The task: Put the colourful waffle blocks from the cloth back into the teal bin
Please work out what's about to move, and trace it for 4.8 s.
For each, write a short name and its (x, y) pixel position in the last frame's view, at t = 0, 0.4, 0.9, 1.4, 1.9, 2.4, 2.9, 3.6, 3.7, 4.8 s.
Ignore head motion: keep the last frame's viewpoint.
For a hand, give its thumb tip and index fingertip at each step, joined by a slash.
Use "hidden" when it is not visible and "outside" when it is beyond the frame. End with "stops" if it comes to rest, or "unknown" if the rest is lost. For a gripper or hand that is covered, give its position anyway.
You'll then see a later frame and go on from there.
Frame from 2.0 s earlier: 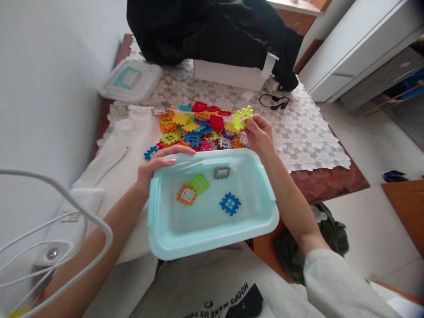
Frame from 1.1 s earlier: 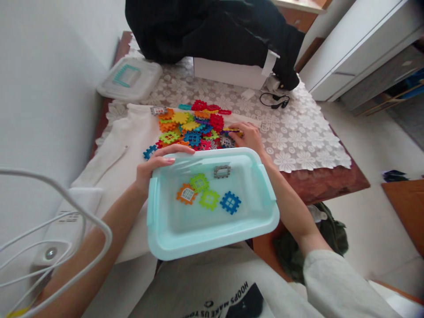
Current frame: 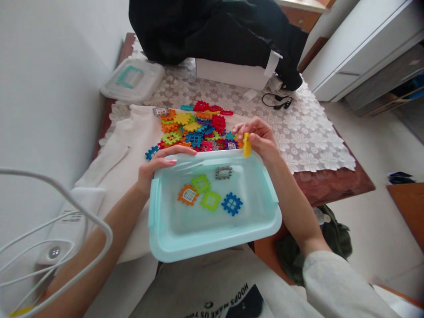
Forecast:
yellow waffle block: (246, 145) (220, 186) stops
purple waffle block with white window: (231, 146) (231, 146) (235, 139) (239, 136) (244, 133) (247, 142) (229, 192) stops
red waffle block: hidden hidden hidden hidden hidden hidden (223, 125) (224, 128) (224, 129) (239, 127)
right hand: (251, 135)/(236, 130) (221, 143)/(221, 129) (229, 140)/(228, 134) (232, 138)/(232, 135) (236, 135)/(237, 131) (245, 135)/(244, 134) (226, 145)/(224, 132) (226, 143)/(226, 137) (226, 143)/(225, 131) (235, 126)/(239, 122)

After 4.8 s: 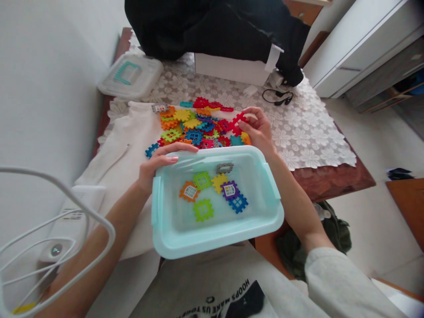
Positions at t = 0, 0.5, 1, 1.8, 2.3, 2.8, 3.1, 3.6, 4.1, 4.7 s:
red waffle block: (240, 124) (244, 181) stops
red waffle block: hidden (222, 126) (224, 128) (228, 133) (244, 153) (230, 205) stops
red waffle block: hidden hidden hidden hidden hidden (224, 130) (225, 132) (242, 121) (242, 204) (242, 204)
right hand: (235, 122)/(240, 118) (244, 121)/(231, 132) (226, 141)/(225, 138) (227, 133)/(232, 130) (249, 138)/(240, 140) (222, 143)/(219, 134) (225, 141)/(221, 126) (236, 123)/(239, 120) (246, 127)/(226, 137) (224, 141)/(220, 131)

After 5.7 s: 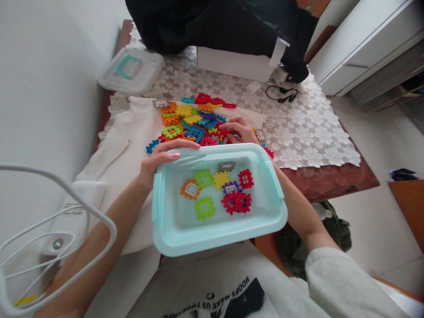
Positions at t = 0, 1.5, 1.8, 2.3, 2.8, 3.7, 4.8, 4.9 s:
red waffle block: (224, 131) (227, 183) stops
red waffle block: hidden hidden (230, 136) (226, 136) (232, 117) (237, 177) stops
lime green window waffle block: hidden hidden hidden hidden (214, 134) (218, 132) (238, 129) (238, 139)
blue waffle block: hidden hidden hidden hidden hidden hidden (228, 129) (226, 138)
right hand: (223, 134)/(218, 131) (219, 145)/(216, 129) (223, 138)/(223, 136) (219, 140)/(216, 138) (240, 121)/(237, 122) (222, 141)/(220, 130) (244, 132)/(243, 129) (244, 138)/(242, 134)

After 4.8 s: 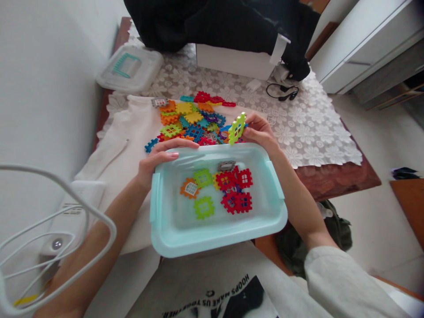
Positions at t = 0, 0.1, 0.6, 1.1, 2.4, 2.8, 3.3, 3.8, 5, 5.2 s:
lime green window waffle block: (237, 128) (237, 138) (230, 182) stops
blue waffle block: (227, 128) (226, 137) (240, 126) (231, 127) (240, 174) stops
light blue triangular waffle block: hidden hidden hidden hidden hidden (221, 135) (233, 120) (212, 180) stops
orange waffle block: hidden hidden (225, 136) (225, 136) (225, 136) (225, 136) (225, 136) hidden (243, 126) (260, 129)
right hand: (244, 131)/(243, 127) (244, 137)/(241, 133) (246, 117)/(240, 121) (230, 131)/(233, 125) (239, 125)/(225, 123) (219, 142)/(216, 136) (232, 126)/(233, 121) (251, 125)/(233, 139) (245, 114)/(244, 118) (263, 111)/(251, 123)

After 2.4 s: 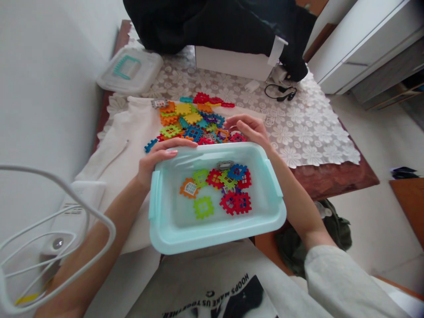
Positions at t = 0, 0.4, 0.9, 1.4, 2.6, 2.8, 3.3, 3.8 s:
light blue triangular waffle block: hidden (220, 135) (231, 120) (210, 180) stops
orange waffle block: (223, 136) (223, 136) (223, 136) hidden (241, 126) (258, 129) (229, 175) (229, 175)
right hand: (237, 125)/(223, 124) (218, 142)/(215, 136) (230, 127)/(231, 121) (248, 126)/(232, 139) (243, 115)/(242, 118) (260, 111)/(250, 124) (237, 119)/(222, 121) (221, 137)/(220, 134)

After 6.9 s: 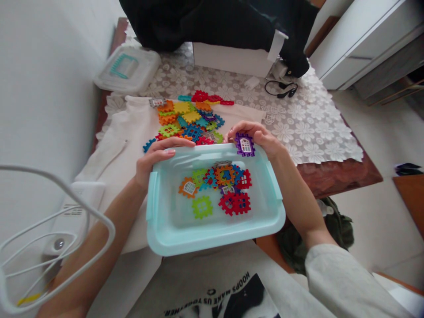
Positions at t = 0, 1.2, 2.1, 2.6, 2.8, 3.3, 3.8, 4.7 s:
purple waffle block with arched window: (245, 145) (229, 186) stops
lime green frame waffle block: (217, 136) (220, 136) (231, 124) (236, 178) stops
lime green waffle block: hidden hidden hidden hidden hidden (212, 125) (216, 132) (233, 166)
left hand: (179, 152)/(188, 150) (177, 150)/(190, 148) (177, 150)/(190, 148) (179, 153)/(188, 149) (175, 150)/(189, 149) (176, 149)/(186, 151) (177, 148)/(187, 150) (176, 151)/(180, 156)
right hand: (257, 133)/(227, 138) (220, 140)/(217, 135) (231, 119)/(232, 119) (246, 131)/(224, 143) (224, 125)/(219, 117) (217, 144)/(214, 129) (216, 146)/(212, 142) (248, 125)/(236, 135)

